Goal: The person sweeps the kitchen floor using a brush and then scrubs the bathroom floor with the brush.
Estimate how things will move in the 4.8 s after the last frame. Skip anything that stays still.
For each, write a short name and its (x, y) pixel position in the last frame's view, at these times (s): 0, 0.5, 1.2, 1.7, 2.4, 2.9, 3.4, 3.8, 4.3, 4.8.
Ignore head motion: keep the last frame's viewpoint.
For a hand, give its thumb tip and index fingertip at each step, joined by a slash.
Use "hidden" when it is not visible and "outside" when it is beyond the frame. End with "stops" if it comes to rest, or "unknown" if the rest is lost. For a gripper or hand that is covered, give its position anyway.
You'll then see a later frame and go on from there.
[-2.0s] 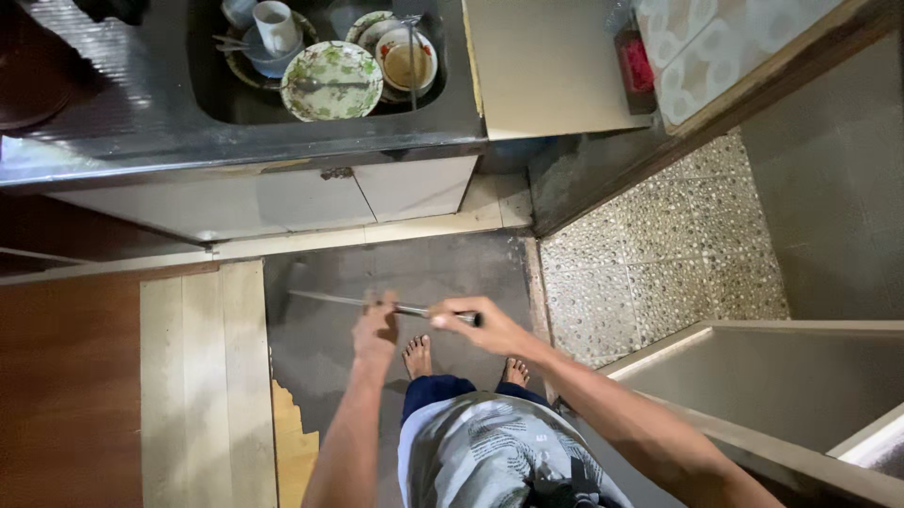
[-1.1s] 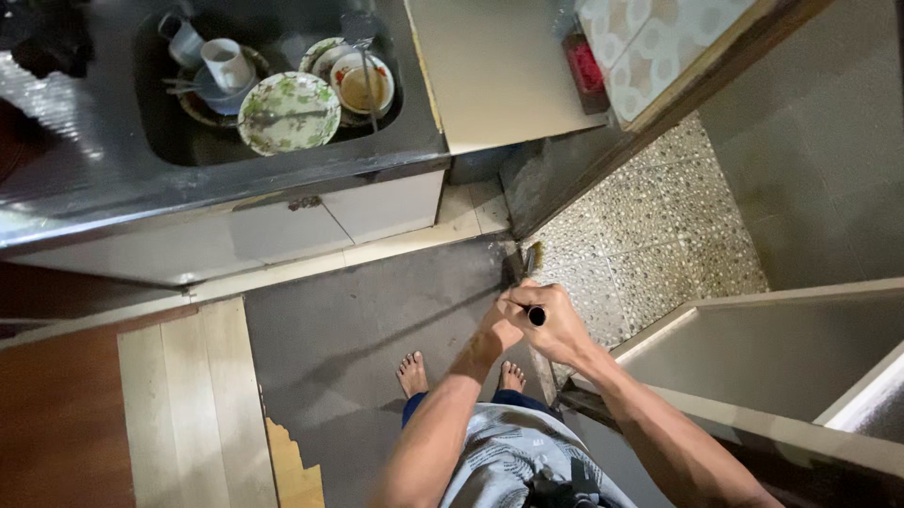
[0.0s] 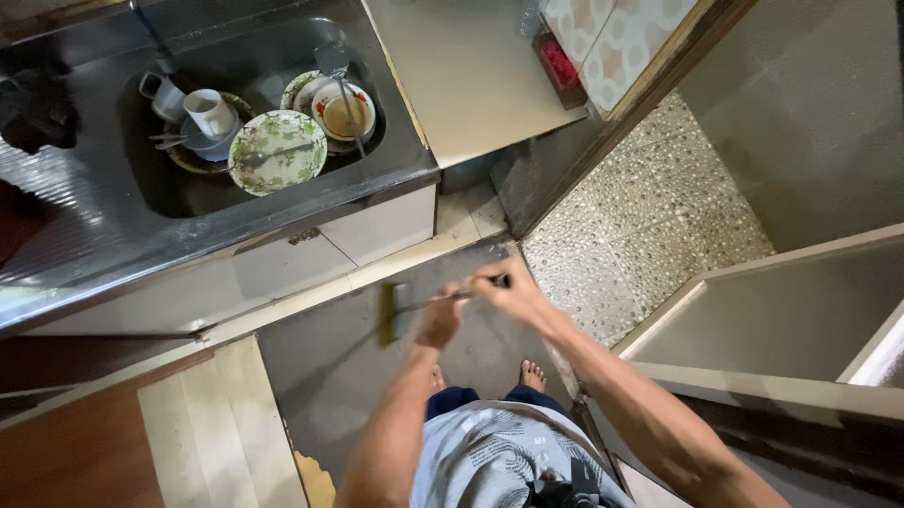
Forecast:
long-handled floor brush: (428, 302) (521, 268) (376, 302) (572, 276) (520, 301) (697, 261) (818, 256) (823, 265) (805, 245) (762, 238)
left hand: (461, 295)/(459, 296) (524, 268)/(540, 273) (392, 297)/(397, 317) (558, 300)/(570, 297) (516, 311)/(521, 303) (699, 287)/(697, 275) (834, 258)/(831, 263) (874, 265)/(873, 266) outside/(872, 225) (859, 190)/(820, 202)
right hand: (477, 285)/(472, 296) (521, 263)/(540, 285) (426, 287)/(437, 304) (560, 312)/(560, 318) (598, 297)/(618, 311) (727, 291)/(721, 294) (851, 283)/(892, 236) (766, 288)/(772, 281) (753, 285)/(760, 261) (713, 273)/(720, 266)

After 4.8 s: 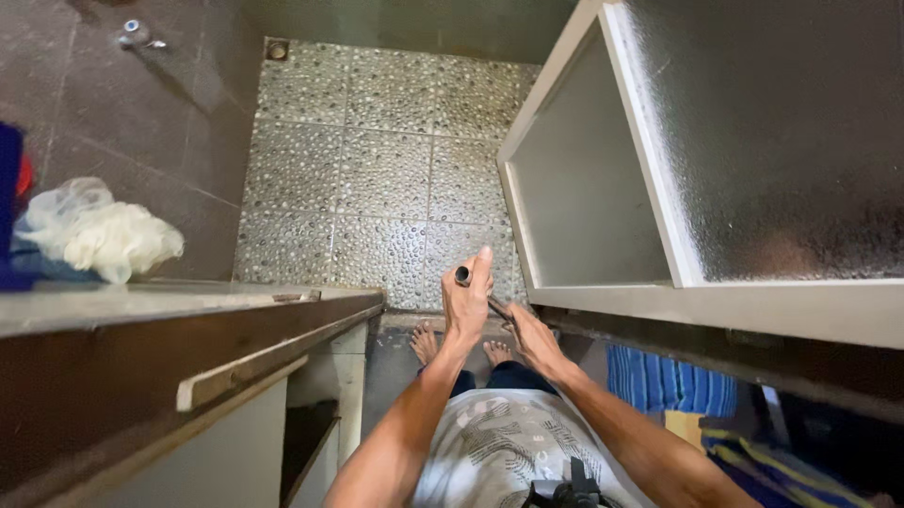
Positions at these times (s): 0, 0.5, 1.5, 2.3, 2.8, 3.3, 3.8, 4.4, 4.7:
long-handled floor brush: (496, 306) (475, 309) (470, 279) (441, 275) (392, 246) (404, 249) (371, 256) (450, 187) (458, 161)
left hand: (484, 251)/(481, 285) (458, 261)/(454, 295) (485, 251)/(470, 273) (438, 230)/(427, 259) (467, 255)/(446, 267) (393, 187)/(384, 225) (421, 228)/(412, 241) (450, 96)/(437, 138) (450, 76)/(442, 116)
right hand: (512, 327)/(507, 315) (482, 328)/(486, 311) (454, 291)/(450, 280) (444, 282)/(447, 278) (409, 261)/(407, 247) (409, 257)/(413, 254) (380, 260)/(382, 246) (457, 197)/(459, 194) (460, 182)/(457, 171)

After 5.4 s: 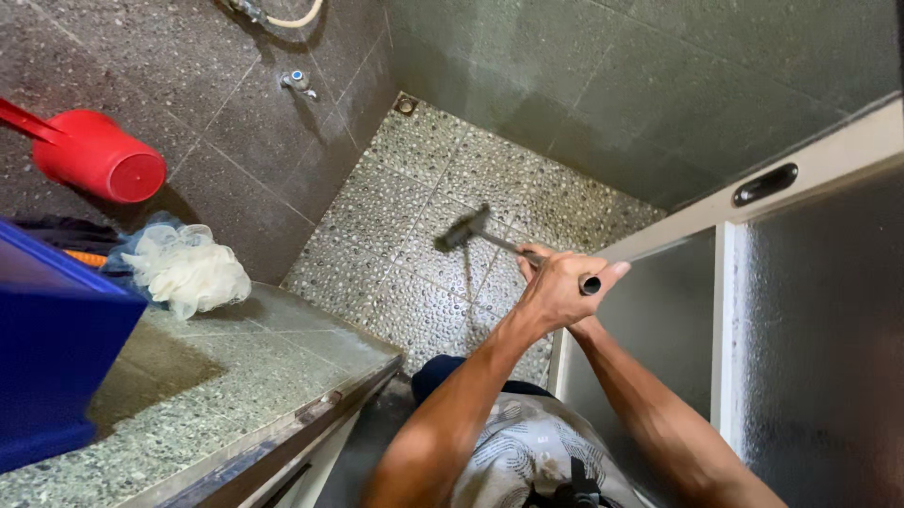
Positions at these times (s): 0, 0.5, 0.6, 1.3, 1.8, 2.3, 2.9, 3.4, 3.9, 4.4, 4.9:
long-handled floor brush: (517, 251) (553, 272) (547, 270) (502, 120) (575, 77) (609, 112) (557, 26) (616, 53) (578, 43) outside (508, 97)
left hand: (622, 271)/(589, 285) (577, 204)/(555, 233) (573, 196)/(553, 225) (592, 109)/(562, 138) (568, 11)/(565, 53) (602, 67)/(606, 91) outside outside/(618, 1) outside outside (506, 128)/(494, 121)
right hand: (520, 264)/(524, 251) (539, 286)/(546, 278) (535, 280)/(540, 273) (511, 141)/(508, 134) (564, 109)/(572, 107) (597, 125)/(601, 126) (575, 50)/(569, 53) (602, 83)/(618, 80) (571, 51)/(566, 58) outside (506, 60)/(516, 68)

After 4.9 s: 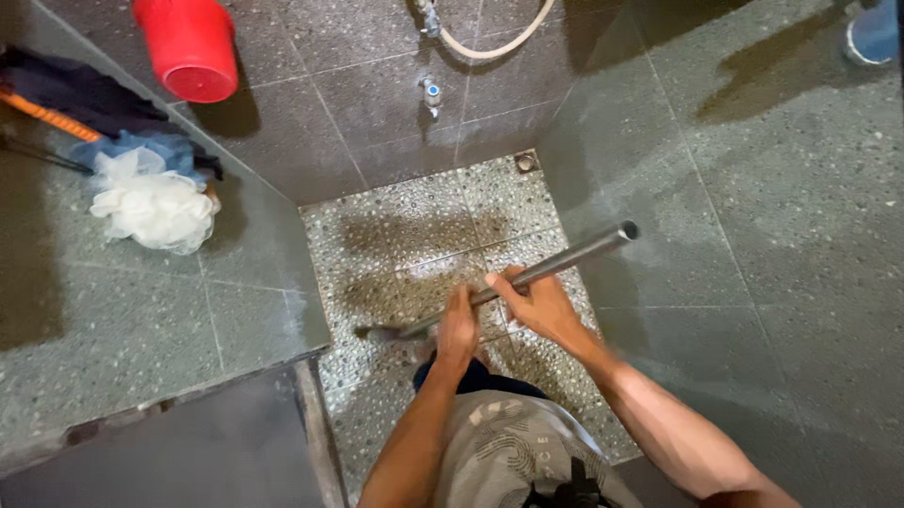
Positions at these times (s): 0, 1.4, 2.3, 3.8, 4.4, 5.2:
long-handled floor brush: (487, 294) (489, 295) (450, 360) (487, 317) (454, 400) (494, 346)
left hand: (475, 304)/(473, 287) (498, 311)/(485, 287) (467, 352)/(442, 353) (490, 313)/(486, 300) (461, 391)/(457, 378) (502, 343)/(499, 329)
right hand: (493, 281)/(502, 290) (533, 284)/(533, 291) (493, 319)/(488, 327) (545, 336)/(531, 333) (525, 385)/(511, 386) (557, 354)/(543, 352)

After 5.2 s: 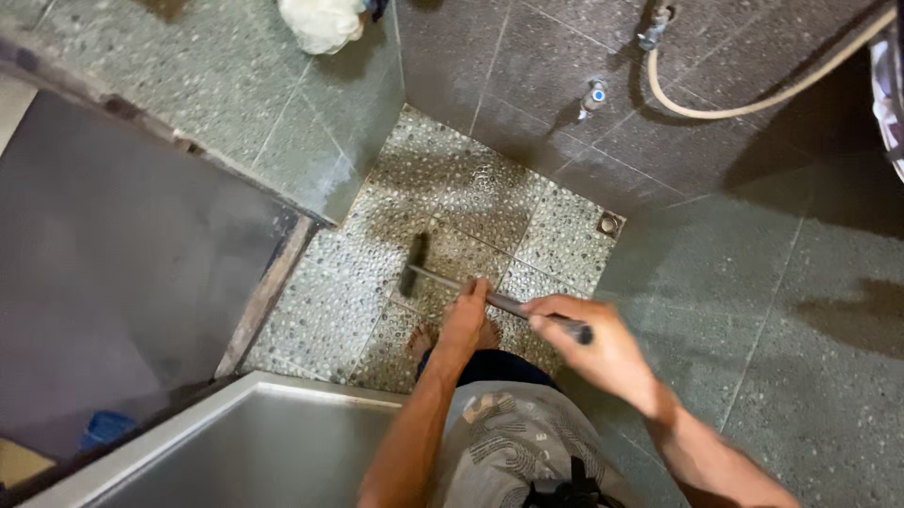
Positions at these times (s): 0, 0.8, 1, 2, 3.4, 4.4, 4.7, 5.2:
long-handled floor brush: (477, 292) (309, 371) (346, 342) (466, 250) (524, 252) (594, 221) (492, 202) (617, 194)
left hand: (480, 304)/(487, 291) (341, 373)/(329, 361) (368, 352)/(363, 341) (474, 264)/(478, 252) (525, 275)/(531, 254) (582, 241)/(591, 225) (497, 222)/(502, 212) (611, 229)/(611, 214)
right hand: (535, 325)/(524, 316) (362, 387)/(353, 380) (391, 368)/(383, 363) (542, 280)/(533, 271) (623, 273)/(620, 266) (686, 250)/(675, 236) (574, 240)/(565, 230) (635, 222)/(626, 209)

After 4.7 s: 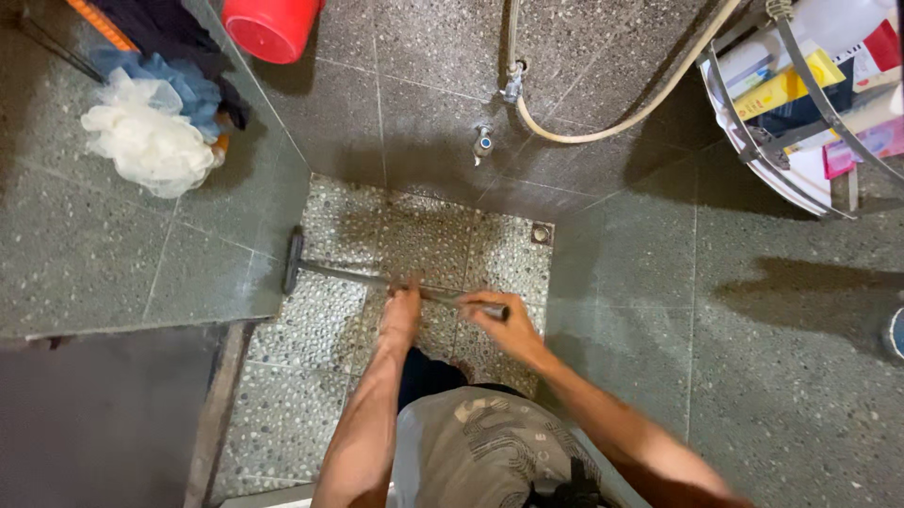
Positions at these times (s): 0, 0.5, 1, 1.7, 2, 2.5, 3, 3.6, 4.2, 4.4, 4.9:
long-handled floor brush: (395, 285) (507, 256) (468, 212) (453, 201) (533, 216) (523, 225) (514, 251) (610, 257) (575, 320) (571, 329) (560, 304)
left hand: (413, 295)/(417, 282) (519, 281)/(516, 266) (469, 238)/(482, 211) (464, 228)/(456, 225) (549, 244)/(537, 235) (525, 250)/(524, 232) (511, 280)/(516, 267) (612, 286)/(618, 270) (597, 322)/(617, 319) (624, 292)/(618, 289) (597, 261)/(587, 270)
right hand: (477, 313)/(468, 303) (517, 298)/(507, 284) (548, 225)/(538, 224) (502, 211)/(495, 207) (556, 229)/(547, 219) (598, 259)/(587, 251) (575, 291)/(566, 283) (639, 308)/(659, 273) (575, 325)/(565, 312) (563, 344)/(553, 332) (563, 300)/(559, 296)

